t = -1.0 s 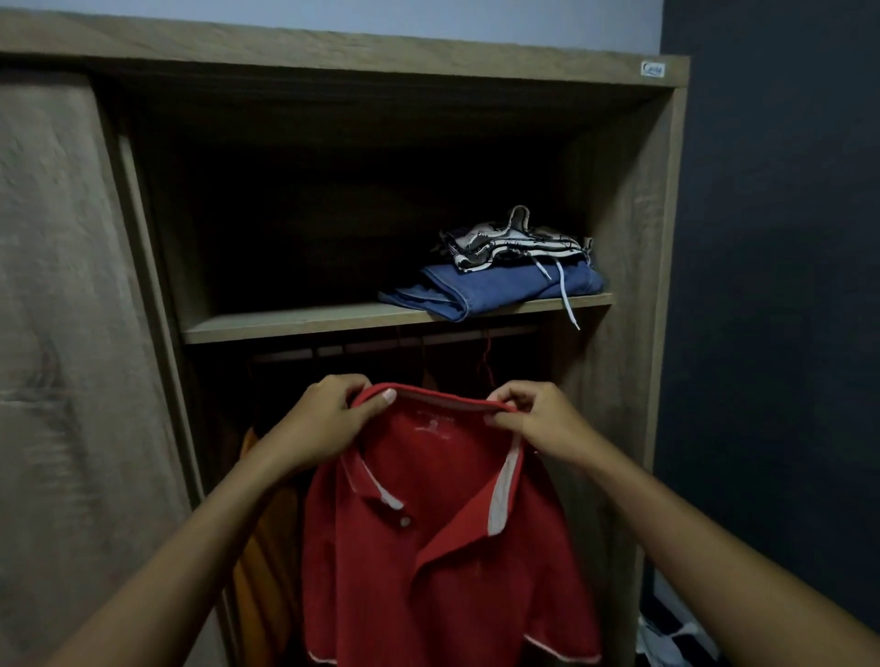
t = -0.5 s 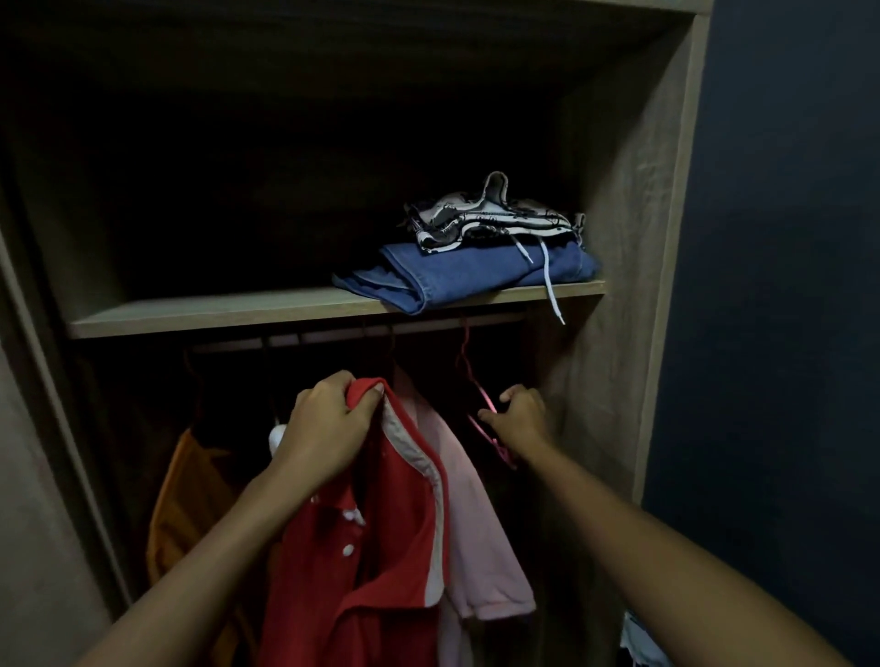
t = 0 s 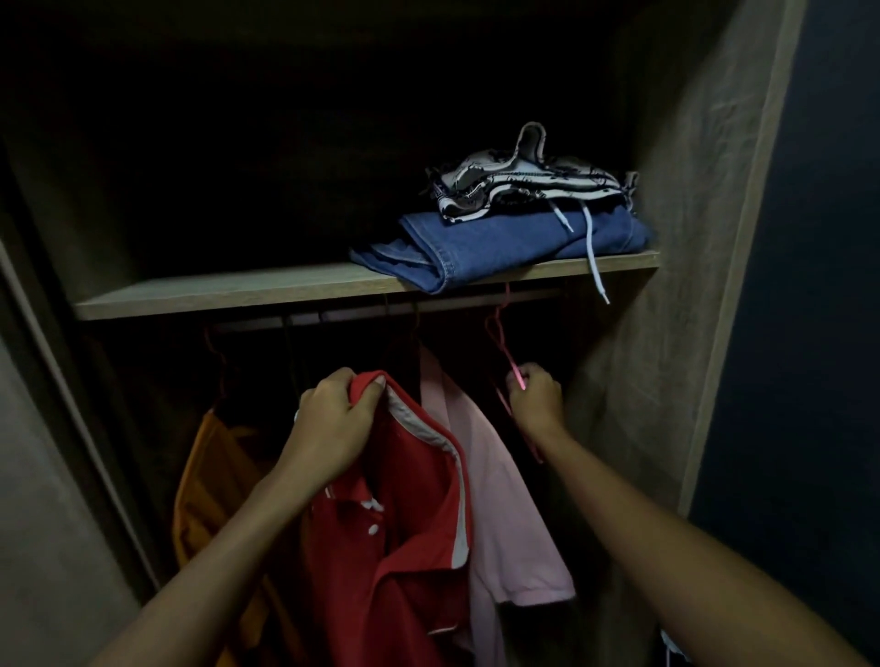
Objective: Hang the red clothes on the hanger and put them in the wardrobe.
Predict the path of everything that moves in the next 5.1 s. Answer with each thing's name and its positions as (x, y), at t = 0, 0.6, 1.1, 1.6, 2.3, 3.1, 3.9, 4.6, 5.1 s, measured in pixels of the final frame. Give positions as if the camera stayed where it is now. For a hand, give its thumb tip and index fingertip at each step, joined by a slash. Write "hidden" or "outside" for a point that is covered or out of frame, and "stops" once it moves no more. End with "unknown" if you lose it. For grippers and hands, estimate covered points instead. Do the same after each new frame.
red polo shirt: (385, 564) (400, 611) (399, 610) (364, 638) (413, 638) outside outside outside outside
pink plastic hanger: (514, 378) (590, 536) (605, 458) (385, 360) (409, 444) (440, 446) (487, 479) (587, 565) (579, 499)
light pink shirt: (502, 516) (502, 516) (502, 516) hidden hidden hidden hidden (450, 532) (439, 542)
left hand: (379, 372)/(369, 398) (410, 392)/(394, 426) (414, 362)/(387, 402) (267, 320)/(291, 318) (234, 393)/(250, 398) (358, 397)/(303, 458) (414, 444)/(366, 480) (502, 438)/(500, 415) (431, 447)/(418, 423)
right hand: (514, 382)/(511, 382) (583, 548)/(594, 532) (763, 459)/(625, 446) (439, 341)/(432, 377) (384, 396)/(429, 419) (421, 277)/(424, 314) (588, 485)/(626, 519) (657, 541)/(717, 573) (617, 486)/(667, 528)

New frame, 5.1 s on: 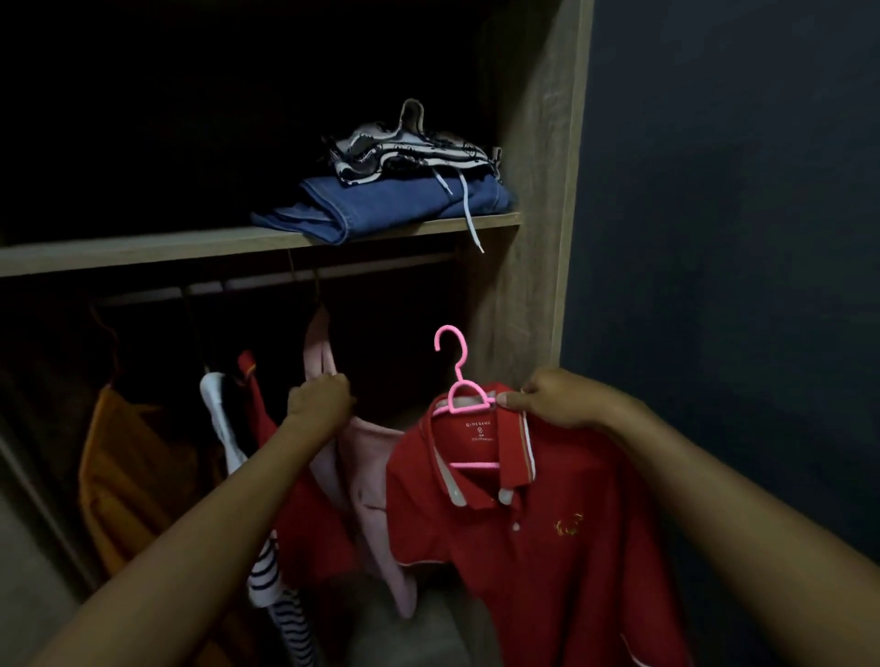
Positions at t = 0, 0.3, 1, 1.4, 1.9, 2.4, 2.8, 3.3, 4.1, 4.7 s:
red polo shirt: (536, 557) (478, 502) (436, 463) (449, 455) (436, 452) (436, 452) (436, 452) (436, 452) (436, 452) hidden
pink plastic hanger: (469, 408) (444, 353) (419, 300) (420, 303) (424, 298) hidden hidden hidden hidden hidden
light pink shirt: (360, 474) (338, 459) (361, 451) (375, 450) (353, 457) (353, 457) (353, 457) (353, 457) (353, 457) hidden
wooden sliding wardrobe door: (25, 591) (25, 591) (25, 591) (25, 591) (25, 591) outside outside outside (231, 466) (369, 436)
left hand: (347, 395)/(334, 378) (321, 401)/(315, 366) (337, 381)/(319, 372) (349, 378)/(329, 370) (320, 374)/(291, 351) (59, 504)/outside outside (27, 524)/outside (291, 463)/(227, 427) (417, 437)/(365, 398)
right hand: (497, 395)/(533, 421) (460, 356)/(479, 380) (426, 313)/(427, 331) (425, 326)/(427, 343) (383, 358)/(387, 355) (195, 626)/(233, 628) outside outside (389, 612)/(394, 632) (501, 555)/(510, 573)

